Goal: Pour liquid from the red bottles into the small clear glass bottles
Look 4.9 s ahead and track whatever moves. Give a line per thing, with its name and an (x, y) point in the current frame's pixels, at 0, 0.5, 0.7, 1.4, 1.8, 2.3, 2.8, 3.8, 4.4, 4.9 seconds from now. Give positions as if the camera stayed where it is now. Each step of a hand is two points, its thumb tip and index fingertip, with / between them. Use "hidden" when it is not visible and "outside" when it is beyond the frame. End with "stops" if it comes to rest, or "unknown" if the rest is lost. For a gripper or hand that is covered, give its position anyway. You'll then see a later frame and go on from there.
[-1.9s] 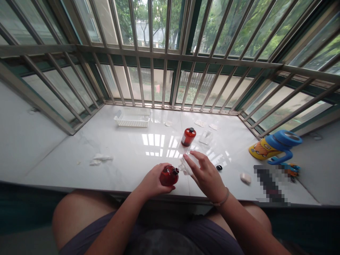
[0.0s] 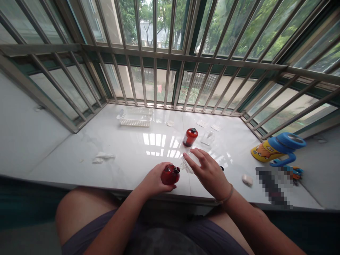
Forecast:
right hand: (198, 163)/(184, 156) (197, 163)/(183, 155) (196, 163)/(182, 156) (195, 162)/(181, 156) (195, 162)/(180, 156) (194, 162)/(181, 156) (194, 161)/(181, 156) (194, 160)/(181, 155) (193, 160)/(179, 155) (192, 159)/(178, 154)

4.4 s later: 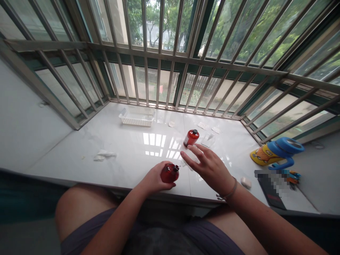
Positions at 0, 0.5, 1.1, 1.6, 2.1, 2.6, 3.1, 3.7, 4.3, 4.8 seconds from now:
small clear glass bottle: (189, 162) (188, 161) (187, 161) (186, 161) (185, 160) (185, 160) (184, 159) (183, 157) stops
right hand: (195, 160)/(181, 155) (194, 160)/(181, 154) (191, 160)/(178, 154) (191, 159)/(177, 155) (191, 159)/(177, 155) (190, 159)/(176, 155) (189, 158)/(175, 155) (187, 159)/(174, 156) (185, 160)/(172, 157) (184, 160)/(171, 158)

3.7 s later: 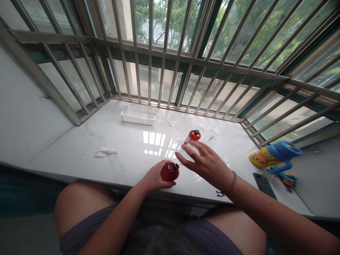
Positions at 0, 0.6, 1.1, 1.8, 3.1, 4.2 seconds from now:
red bottle: (170, 171) (170, 172) (169, 172) (168, 172) (174, 162) (174, 162)
small clear glass bottle: (186, 157) (185, 156) (184, 156) (183, 155) (188, 172) (188, 172)
white bottle cap with tube: (107, 150) (107, 150) (107, 150) (107, 150) (107, 150) (190, 157)
left hand: (175, 185)/(173, 164) (174, 186)/(173, 164) (174, 185)/(172, 164) (174, 185)/(172, 164) (129, 154)/(129, 146) (183, 162)/(176, 150)
right hand: (190, 158)/(177, 155) (188, 159)/(175, 156) (187, 159)/(174, 156) (185, 160)/(172, 158) (195, 183)/(202, 170) (201, 189)/(203, 181)

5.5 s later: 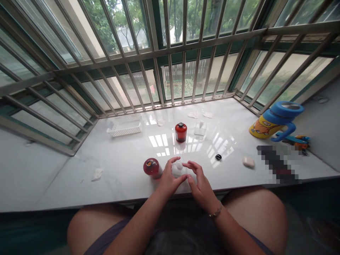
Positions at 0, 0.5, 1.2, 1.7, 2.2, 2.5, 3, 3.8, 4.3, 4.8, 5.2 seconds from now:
red bottle: (152, 168) (152, 168) (152, 168) (152, 168) (152, 168) (152, 168) (152, 168) (152, 167) (168, 169) (172, 170) (172, 171)
small clear glass bottle: (181, 172) (181, 172) (181, 172) (181, 172) (181, 172) (181, 171) (181, 170) (196, 155) stops
black bottle cap: (218, 157) (218, 157) (218, 157) (218, 157) (218, 157) (218, 157) (218, 157) (219, 157) (189, 168) (174, 169) (170, 168)
white bottle cap with tube: (178, 167) (179, 166) (179, 167) (179, 167) (179, 167) (179, 167) (179, 166) (198, 150) stops
left hand: (186, 176)/(179, 159) (185, 175)/(179, 159) (187, 177)/(178, 159) (187, 177)/(178, 160) (186, 176)/(178, 160) (186, 176)/(179, 160) (183, 174)/(178, 160) (161, 167)/(149, 153) (175, 173)/(172, 162) (176, 177)/(176, 166) (177, 176)/(175, 165)
right hand: (189, 176)/(190, 163) (182, 170)/(183, 158) (181, 176)/(189, 161) (182, 175)/(190, 167) (183, 174)/(190, 165) (182, 172)/(188, 169) (182, 168)/(184, 167) (218, 158)/(219, 154) (191, 172)/(185, 164) (178, 173)/(171, 166) (172, 173)/(166, 168)

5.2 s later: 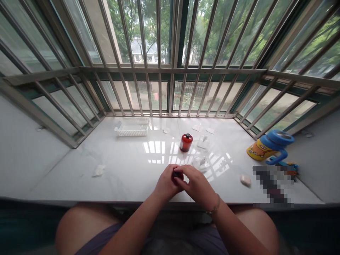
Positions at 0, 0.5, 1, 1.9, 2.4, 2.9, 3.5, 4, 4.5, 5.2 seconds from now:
red bottle: (177, 177) (177, 178) (178, 177) (195, 166) (197, 168) (197, 168) (192, 153) (189, 143) stops
red bottle: (186, 142) (186, 142) (186, 142) (186, 142) (188, 138) (150, 152) (137, 153) (138, 154) (146, 161) (148, 162)
small clear glass bottle: (201, 165) (201, 165) (201, 165) (210, 165) (219, 164) (219, 164) (219, 164) (220, 162) (218, 153) (218, 153)
small clear glass bottle: (203, 142) (203, 142) (203, 142) (203, 142) (203, 142) (183, 148) (170, 159) stops
black bottle cap: (177, 174) (176, 175) (177, 174) (195, 162) (200, 163) (200, 163) (194, 148) (191, 136) stops
white bottle cap with tube: (203, 161) (203, 161) (203, 161) hidden hidden hidden hidden (222, 158) (221, 148) (221, 148)
left hand: (182, 183)/(181, 172) (183, 183)/(180, 168) (183, 183)/(178, 167) (205, 175)/(194, 154) (195, 143)/(190, 133) (155, 152)/(151, 145) (142, 152)/(136, 146) (143, 153)/(138, 147) (153, 160)/(148, 153) (153, 160)/(150, 154)
right hand: (179, 178)/(175, 173) (178, 183)/(183, 170) (181, 181)/(185, 171) (210, 164)/(209, 157) (209, 138)/(213, 133) (186, 145)/(184, 138) (197, 159)/(190, 145) (222, 164)/(216, 152) (186, 149)/(185, 148) (201, 159)/(204, 154)

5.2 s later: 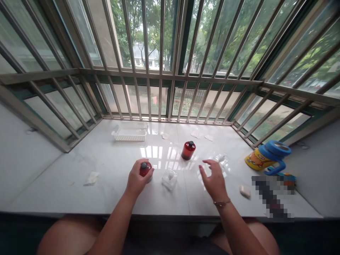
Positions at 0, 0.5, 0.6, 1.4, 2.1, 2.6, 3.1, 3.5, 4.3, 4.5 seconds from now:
red bottle: (146, 170) (145, 170) (145, 170) (151, 168) stops
small clear glass bottle: (219, 162) (207, 156) stops
small clear glass bottle: (169, 181) (169, 181) (169, 181) (184, 188) (188, 185) stops
white bottle cap with tube: (222, 158) (210, 152) stops
left hand: (151, 169)/(148, 162) (151, 169)/(148, 163) (152, 168)/(148, 163) (157, 168)/(153, 163) (159, 167)/(155, 161) (159, 167)/(156, 163) (155, 164)/(156, 160) (156, 163)/(152, 160) (156, 163)/(150, 161) (157, 163)/(153, 159)
right hand: (201, 168)/(204, 163) (208, 159)/(212, 157) (192, 165)/(194, 161) (181, 183)/(188, 182) (189, 179)/(188, 175) (185, 180)/(189, 172) stops

